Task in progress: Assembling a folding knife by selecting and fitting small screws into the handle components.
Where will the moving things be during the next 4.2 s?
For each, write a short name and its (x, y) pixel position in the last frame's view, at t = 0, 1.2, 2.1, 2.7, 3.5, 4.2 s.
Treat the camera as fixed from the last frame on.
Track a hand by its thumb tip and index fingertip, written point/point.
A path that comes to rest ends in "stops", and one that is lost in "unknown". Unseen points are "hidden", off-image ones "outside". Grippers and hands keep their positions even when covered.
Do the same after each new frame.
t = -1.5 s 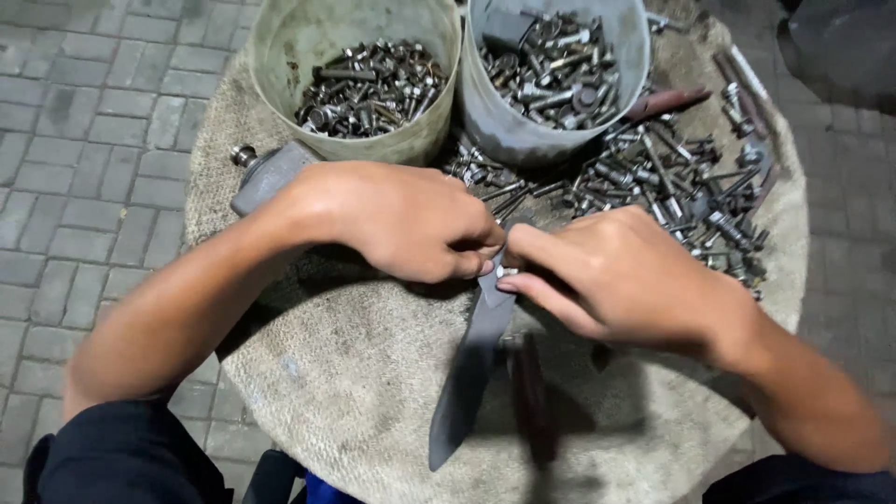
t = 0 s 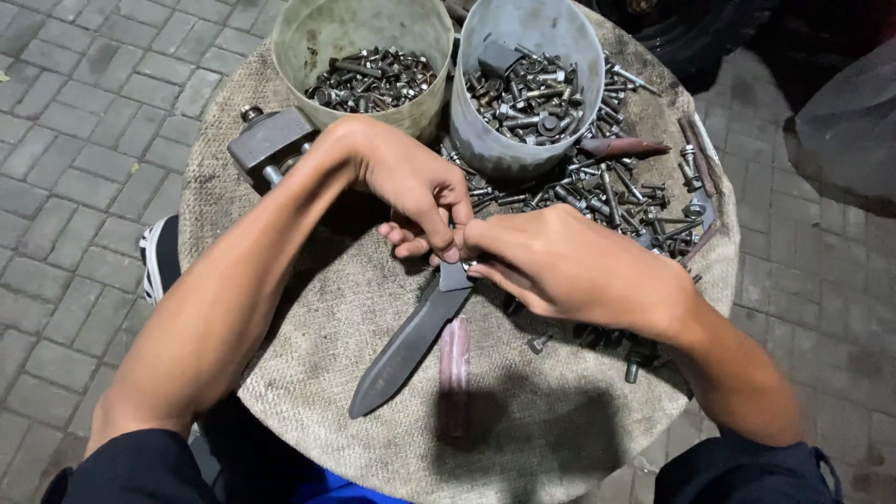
dark gray knife blade: (419, 333) (421, 341) (419, 315) (406, 300) (406, 292) (403, 293)
small silver bolt: (470, 266) (472, 274) (458, 251) (446, 241) stops
small gray sandpaper piece: (454, 274) (456, 282) (444, 267) (429, 256) (428, 244) (433, 252)
left hand: (445, 251)/(436, 265) (453, 267)/(433, 275) (429, 251)/(411, 252) (426, 237)/(411, 230) (404, 317)/(420, 285) (410, 335)/(430, 236)
right hand: (471, 274)/(458, 254) (472, 283)/(464, 262) (461, 264)/(463, 249) (442, 255)/(456, 240) (446, 248)/(465, 246) (445, 247)/(455, 239)

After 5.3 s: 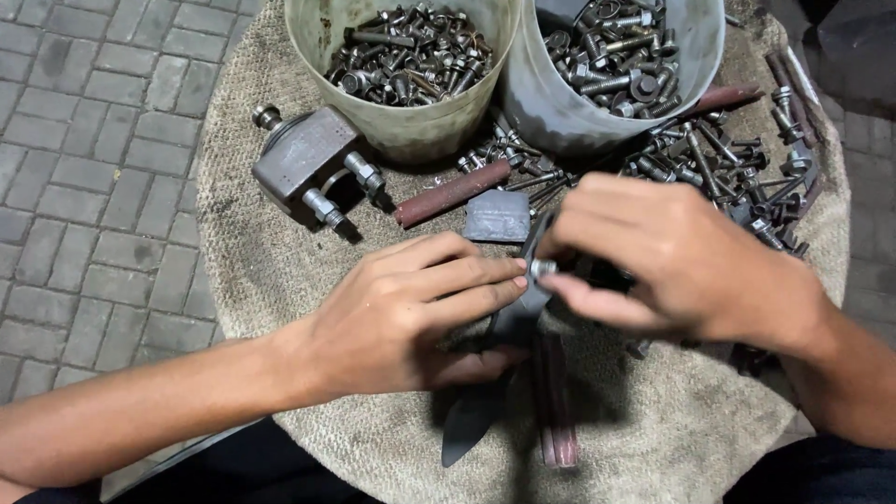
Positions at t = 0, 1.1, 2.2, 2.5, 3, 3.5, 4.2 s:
small silver bolt: (543, 269) (541, 286) (541, 305) (541, 302) (540, 305) (558, 274) (556, 295)
left hand: (520, 359)/(522, 289) (501, 344)/(511, 295) (493, 328)/(498, 303) (494, 333)/(502, 306) (487, 329)/(498, 306) (481, 322)/(504, 295) (487, 330)/(506, 290)
right hand: (544, 279)/(554, 265) (546, 298)/(547, 298) (555, 306)/(551, 303) (549, 302)/(548, 309) (547, 313)/(541, 307) (556, 285)/(573, 268) (553, 309)/(564, 291)

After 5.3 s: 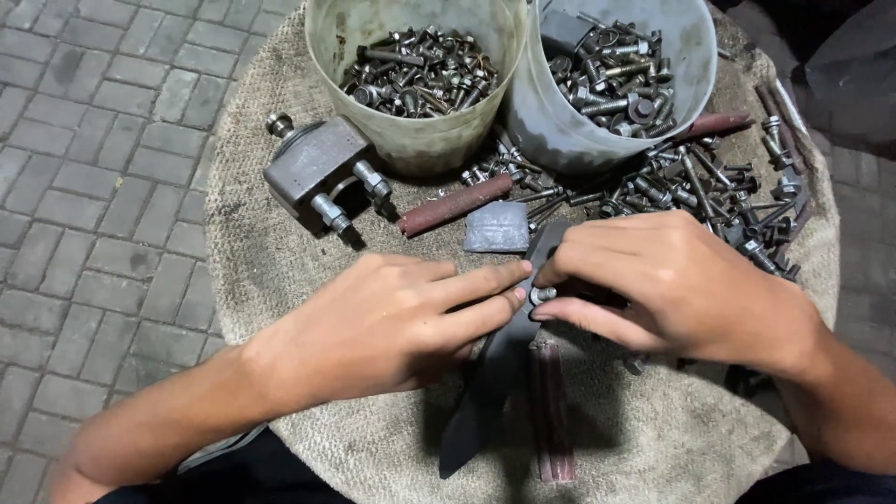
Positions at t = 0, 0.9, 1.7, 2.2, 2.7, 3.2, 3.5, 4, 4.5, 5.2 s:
small silver bolt: (543, 294) (544, 314) (545, 305) (547, 282) (545, 288) (542, 304) (547, 288) (545, 289) stops
left hand: (479, 331)/(507, 305) (475, 336)/(515, 303) (474, 343)/(517, 300) (471, 342)/(515, 300) (472, 339)/(514, 300) (481, 339)/(512, 298) (480, 336)/(502, 303) (477, 335)/(517, 282) (455, 344)/(516, 292) (453, 337)/(497, 310)
right hand: (537, 317)/(556, 287) (546, 329)/(552, 314) (546, 319)/(542, 296) (548, 294)/(566, 275) (550, 297)/(558, 286) (545, 311)/(556, 316) (546, 299)/(569, 284) (550, 299)/(562, 286) stops

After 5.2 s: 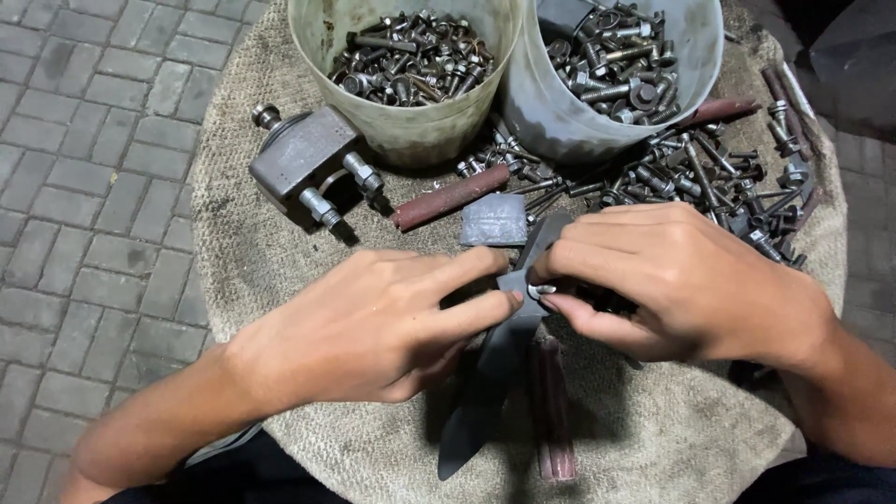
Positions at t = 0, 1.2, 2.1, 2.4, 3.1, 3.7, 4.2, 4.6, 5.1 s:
left hand: (448, 335)/(493, 307) (464, 333)/(497, 304) (458, 332)/(501, 295) (457, 340)/(503, 296) (472, 344)/(505, 295) (468, 342)/(500, 299) (460, 340)/(502, 300) stops
right hand: (548, 296)/(552, 280) (538, 305)/(546, 277) (539, 303)/(551, 272) (539, 301)/(553, 274) (533, 303)/(558, 283) (538, 319)/(550, 294) (538, 317)/(553, 295) (537, 294)/(554, 281) (541, 294)/(552, 277)

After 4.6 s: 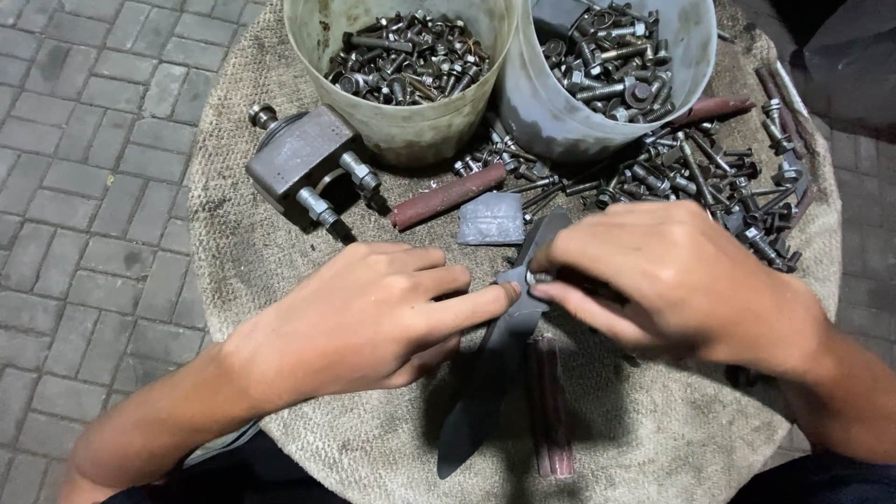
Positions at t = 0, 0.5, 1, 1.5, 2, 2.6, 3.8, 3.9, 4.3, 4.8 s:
small silver bolt: (535, 280) (538, 279) (538, 278) (536, 275) (538, 269) (530, 304) (534, 279) (530, 313) (535, 273) (535, 273)
left hand: (461, 338)/(499, 296) (459, 344)/(499, 295) (466, 337)/(500, 298) (468, 335)/(498, 298) (468, 330)/(501, 296) (476, 337)/(499, 299) (469, 321)/(493, 301) (461, 321)/(494, 299) (470, 327)/(497, 299) (462, 325)/(498, 297)
right hand: (534, 292)/(551, 278) (538, 292)/(549, 274) (541, 289)/(543, 277) (536, 284)/(550, 273) (538, 278)/(547, 267) (533, 319)/(533, 307) (535, 293)/(538, 281) (539, 321)/(542, 308) (536, 280)/(547, 272) (538, 278)/(545, 266)

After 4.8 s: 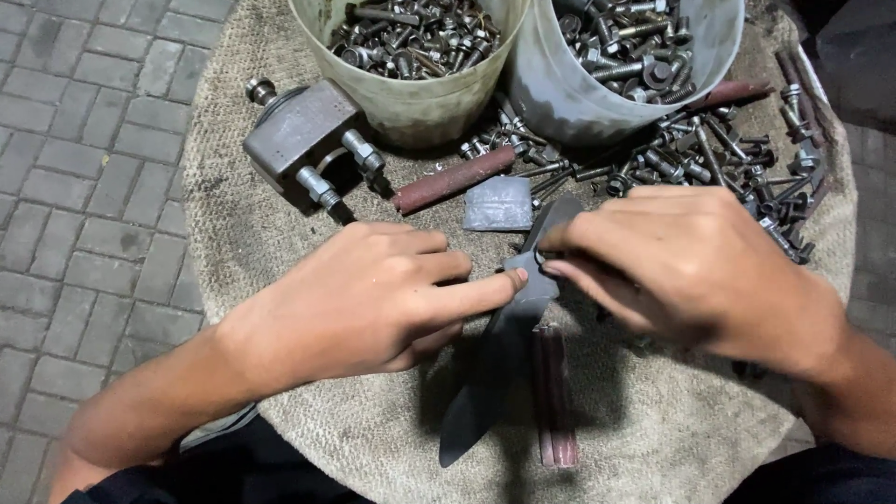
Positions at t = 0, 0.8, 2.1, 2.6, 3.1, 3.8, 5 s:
small silver bolt: (546, 260) (542, 285) (542, 283) (544, 290) (541, 291) (544, 286) (545, 269)
right hand: (550, 265)/(557, 253) (549, 288)/(550, 289) (537, 299)/(558, 277) (544, 305)/(558, 286) (542, 301)/(550, 285) (548, 297)/(566, 299) (556, 274)/(561, 278)

